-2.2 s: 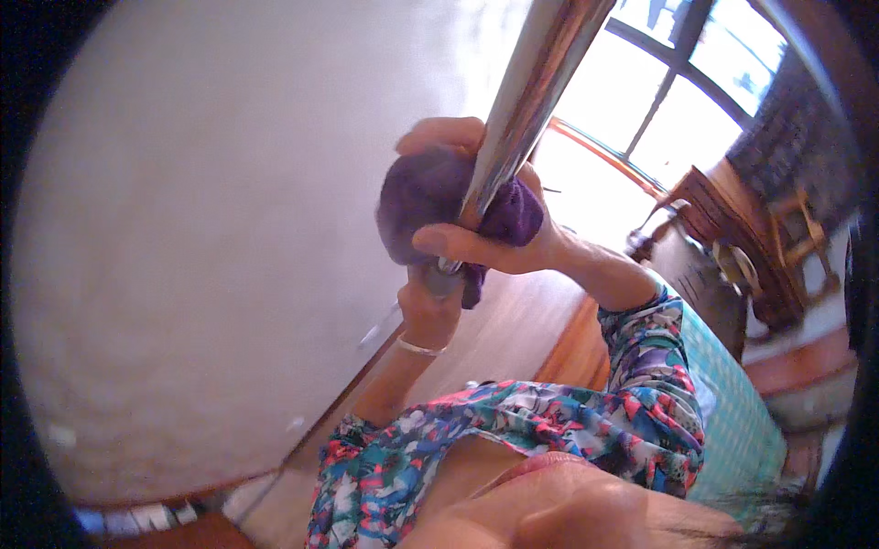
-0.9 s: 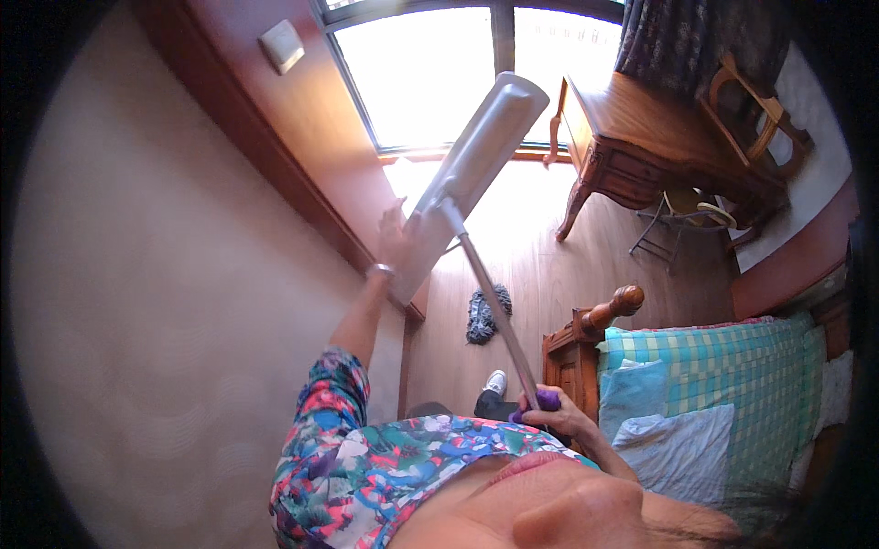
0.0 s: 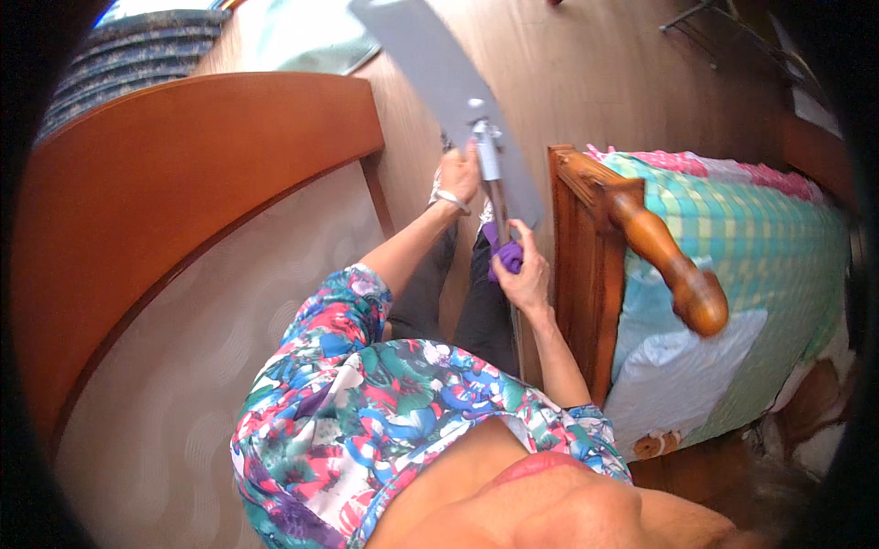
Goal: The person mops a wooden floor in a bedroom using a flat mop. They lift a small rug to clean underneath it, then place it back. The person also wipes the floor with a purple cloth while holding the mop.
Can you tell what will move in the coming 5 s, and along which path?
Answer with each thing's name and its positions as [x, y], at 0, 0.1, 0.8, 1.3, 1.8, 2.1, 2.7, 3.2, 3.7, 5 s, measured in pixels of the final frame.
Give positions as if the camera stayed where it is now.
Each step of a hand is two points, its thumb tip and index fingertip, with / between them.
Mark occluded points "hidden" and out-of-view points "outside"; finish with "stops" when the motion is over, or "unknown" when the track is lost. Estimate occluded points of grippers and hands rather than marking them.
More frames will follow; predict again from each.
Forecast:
flat mop with metal handle: [488, 148] [514, 143] [533, 166] [506, 151] [465, 70] [456, 56] [568, 143] [605, 65] outside outside
purple cloth: [505, 255] [512, 215] [501, 187] [509, 188] [538, 205] [561, 276] [518, 341] [518, 318] [480, 370] hidden
gray shaggy mop pad: [449, 140] [449, 140] [466, 113] [450, 155] [452, 182] [416, 247] [440, 251] [424, 186] [348, 378] hidden
left hand: [474, 139]/[469, 161] [508, 166]/[501, 158] [465, 97]/[473, 89] [453, 152]/[454, 146] [454, 241]/[466, 229] [370, 376]/[430, 258] [410, 231]/[401, 152] [342, 185]/[363, 151] [172, 353]/[139, 339] unknown
right hand: [496, 253]/[512, 219] [513, 217]/[522, 203] [505, 202]/[507, 202] [495, 193]/[503, 195] [482, 220]/[502, 211] [477, 294]/[496, 228] [455, 326]/[471, 330] [486, 285]/[498, 280] [433, 291]/[472, 265] unknown

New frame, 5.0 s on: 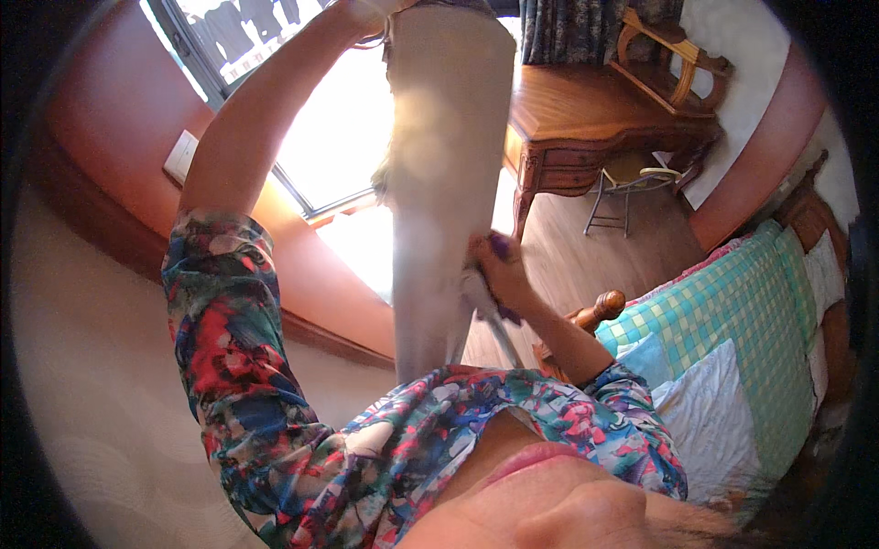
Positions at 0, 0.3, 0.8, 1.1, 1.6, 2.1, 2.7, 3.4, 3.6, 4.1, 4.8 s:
flat mop with metal handle: [464, 281] [458, 283] [497, 265] [501, 279] [500, 261] [571, 217] [605, 222] [596, 207] [591, 203] [611, 181] [573, 262]
purple cloth: [500, 250] [487, 247] [544, 255] [544, 255] [545, 235] [624, 190] [653, 199] [636, 168] [633, 168] [654, 158] [528, 336]
gray shaggy mop pad: [389, 124] [530, 80] [428, 84] [407, 97] [447, 194] [464, 239] [493, 226] [498, 240] [509, 236] [515, 196] [547, 152]
left hand: outside [484, 4]/[495, 6] outside [424, 58]/[409, 21] [492, 233]/[483, 195] [471, 285]/[454, 255] [483, 306]/[465, 278] [498, 328]/[505, 325] [503, 332]/[509, 331] [491, 276]/[496, 269] [461, 269]/[468, 258]
right hand: [472, 237]/[465, 245] [462, 236]/[452, 240] [505, 220]/[495, 218] [520, 233]/[510, 239] [516, 216]/[509, 218] [602, 170]/[593, 162] [634, 173]/[630, 163] [611, 157]/[619, 155] [604, 160]/[614, 137] [644, 135]/[638, 122] [556, 281]/[552, 271]

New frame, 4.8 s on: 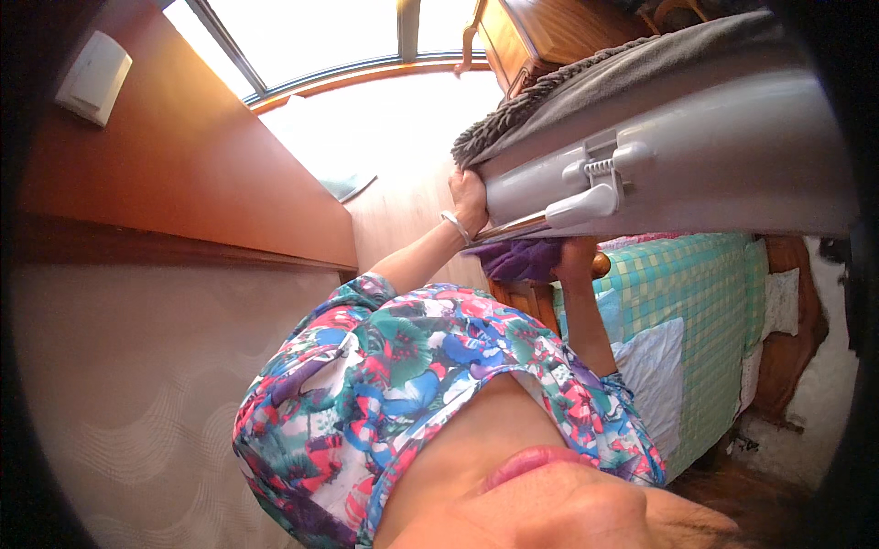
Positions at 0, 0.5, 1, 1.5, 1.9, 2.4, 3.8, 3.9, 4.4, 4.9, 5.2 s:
flat mop with metal handle: [593, 200] [596, 197] [615, 114] [570, 29] [575, 71] [574, 110] [504, 70] [496, 95] [495, 101] [525, 57] [501, 78]
purple cloth: [522, 259] [506, 258] [489, 257] [553, 200] [543, 232] [548, 267] [502, 250] [498, 254] [516, 241] [500, 216] [500, 213]
gray shaggy mop pad: [604, 82] [605, 102] [566, 47] [522, 58] [511, 96] [546, 118] [543, 112] [538, 144] [537, 149] [562, 78] [537, 100]
left hand: [468, 165]/[479, 156] [461, 201]/[471, 197] [486, 169]/[501, 168] [533, 134]/[554, 148] [507, 159]/[506, 159] [520, 235]/[524, 241] [499, 180]/[475, 162] [492, 173]/[478, 166] [496, 182]/[476, 162] [511, 147]/[519, 107] [505, 146]/[503, 99]
right hand: [570, 213]/[567, 201] [509, 205]/[517, 191] [515, 229]/[518, 200] [515, 213]/[543, 160] [544, 202]/[558, 198] [537, 243]/[546, 244] [509, 228]/[522, 215] [510, 235]/[524, 217] [506, 228]/[523, 217] [498, 195]/[505, 166] [503, 173]/[506, 171]

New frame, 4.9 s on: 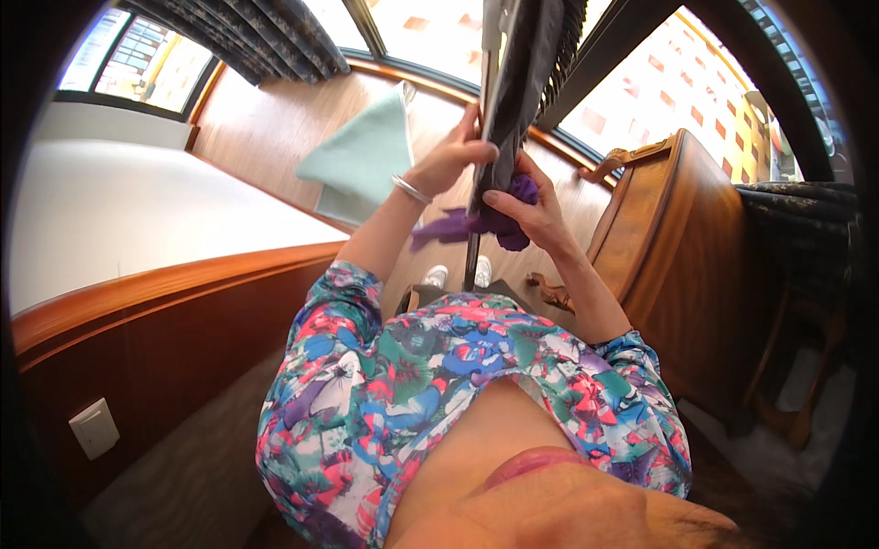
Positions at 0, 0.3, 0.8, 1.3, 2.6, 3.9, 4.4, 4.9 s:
flat mop with metal handle: [490, 55] [468, 82] [301, 15] [223, 40] outside hidden hidden hidden
purple cloth: [497, 217] [500, 213] [406, 132] [266, 178] [434, 99] [697, 300] stops
gray shaggy mop pad: [533, 69] [512, 95] [381, 20] [257, 13] outside hidden hidden hidden
left hand: [492, 149]/[497, 106] [483, 152]/[476, 102] [343, 49]/[320, 36] [226, 44]/[243, 38] [406, 11]/[403, 3] unknown
right hand: [488, 199]/[491, 168] [494, 174]/[497, 171] [414, 88]/[424, 82] [261, 144]/[268, 121] [410, 78]/[424, 65] [673, 154]/[677, 152] [285, 122]/[314, 88] [413, 125]/[432, 115]

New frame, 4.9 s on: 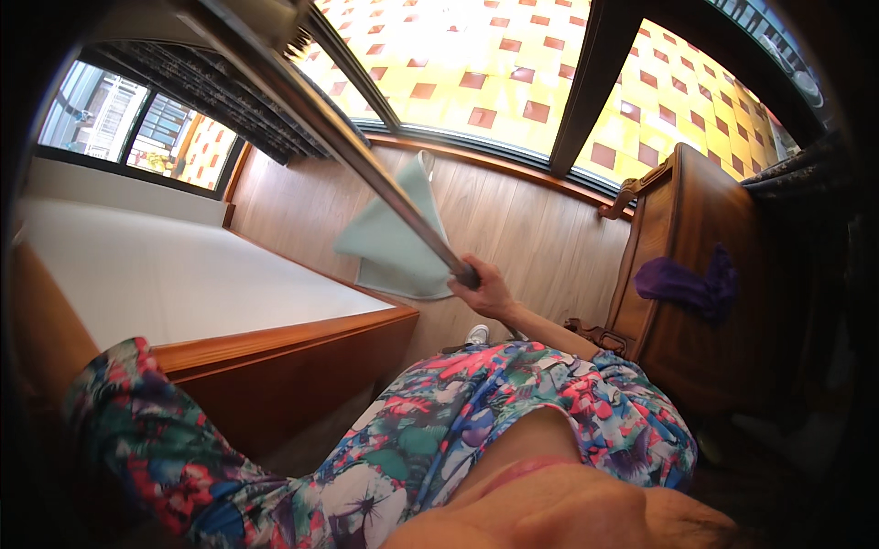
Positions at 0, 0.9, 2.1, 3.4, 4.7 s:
flat mop with metal handle: [254, 55] [294, 454] [473, 321] [477, 333] [473, 418]
gray shaggy mop pad: [293, 30] [294, 450] [439, 253] [456, 305] [473, 356]
left hand: [122, 60]/[110, 48] [247, 445]/[236, 419] [420, 260]/[437, 249] [431, 326]/[432, 298] [456, 462]/[484, 365]
right hand: [451, 282]/[458, 275] [240, 454]/[232, 386] [467, 268]/[456, 254] [481, 335]/[456, 301] [487, 387]/[478, 330]

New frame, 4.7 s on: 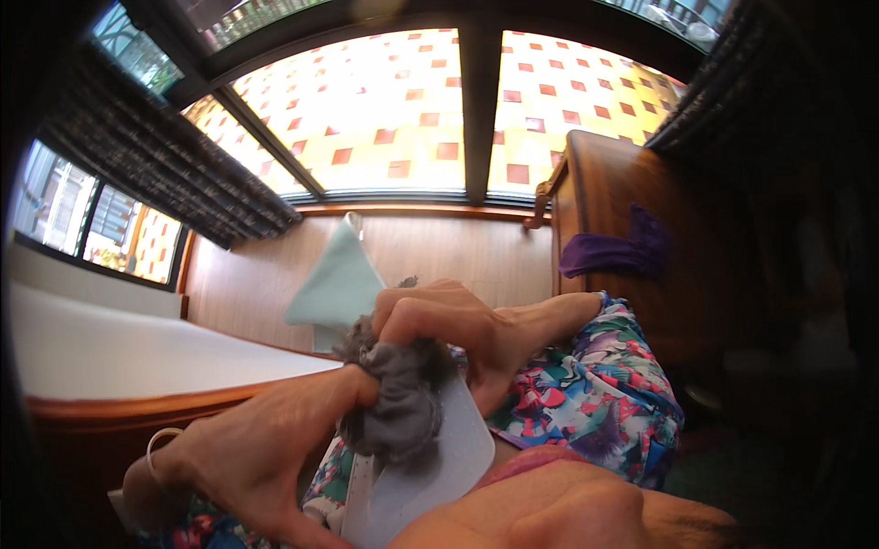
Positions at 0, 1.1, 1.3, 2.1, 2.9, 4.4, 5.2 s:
flat mop with metal handle: [412, 487] [332, 370] [351, 298] [570, 204] [430, 287] [440, 204] [458, 170]
gray shaggy mop pad: [393, 391] [270, 249] [307, 239] [481, 137] [411, 215] [454, 222] [470, 149]
left hand: outside/[410, 403] [265, 255]/[262, 246] [337, 254]/[290, 213] [474, 149]/[454, 132] [368, 211]/[344, 188] [379, 286]/[391, 288] [409, 282]/[425, 282]
right hand: [435, 434]/[400, 351] [307, 283]/[305, 267] [326, 263]/[324, 249] [531, 129]/[543, 124] [453, 312]/[458, 314] [464, 254]/[466, 276] [487, 217]/[484, 245]

